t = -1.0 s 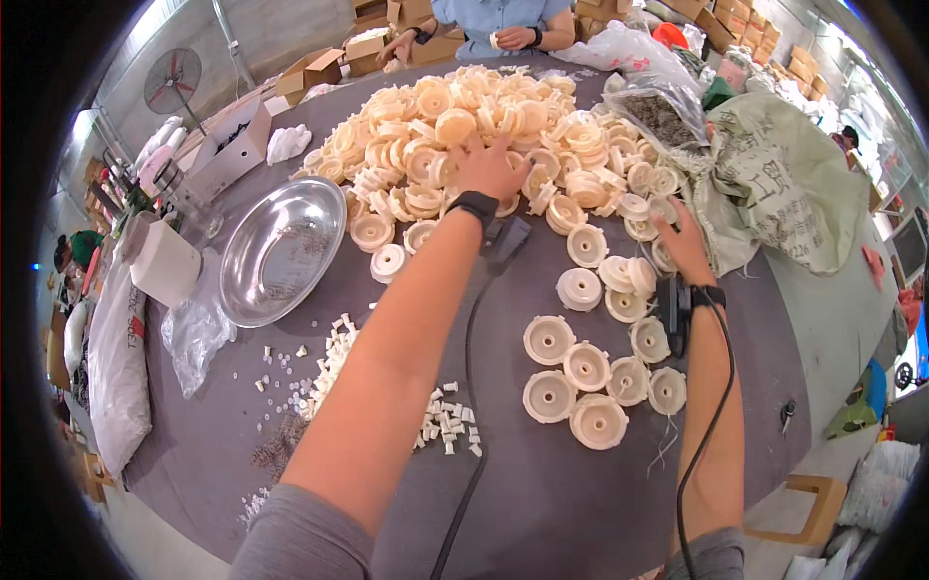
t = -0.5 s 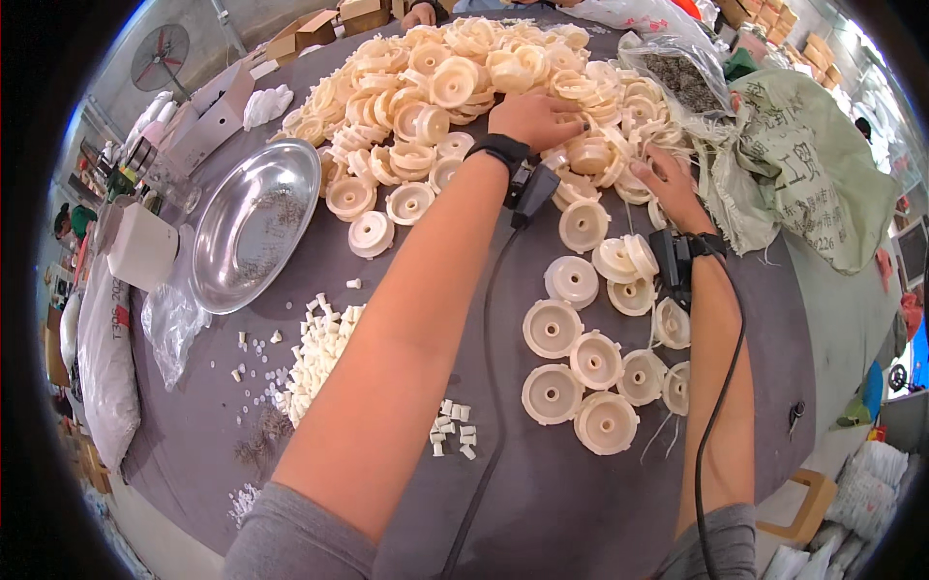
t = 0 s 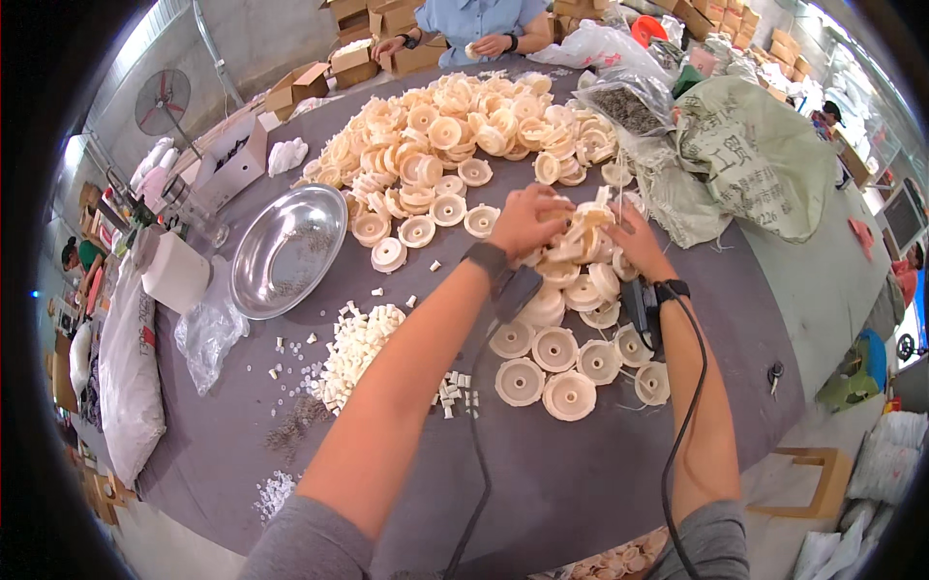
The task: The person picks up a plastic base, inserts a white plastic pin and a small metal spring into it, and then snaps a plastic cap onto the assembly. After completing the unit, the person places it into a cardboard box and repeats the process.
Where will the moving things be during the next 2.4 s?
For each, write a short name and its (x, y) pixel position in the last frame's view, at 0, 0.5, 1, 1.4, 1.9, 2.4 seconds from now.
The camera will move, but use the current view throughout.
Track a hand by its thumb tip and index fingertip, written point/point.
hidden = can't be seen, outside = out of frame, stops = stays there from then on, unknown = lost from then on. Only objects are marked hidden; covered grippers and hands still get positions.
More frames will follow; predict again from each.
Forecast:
bunch of beige round plastic bases: (581, 242) (569, 257) (578, 315) (579, 346) (585, 318) (585, 318)
left hand: (561, 228)/(571, 212) (561, 234)/(561, 210) (576, 307)/(581, 293) (550, 349)/(548, 317) (297, 530)/(296, 514) (308, 533)/(295, 527)
right hand: (603, 227)/(610, 204) (588, 238)/(586, 222) (597, 314)/(594, 291) (637, 366)/(635, 329) (442, 451)/(444, 420) (365, 468)/(366, 455)

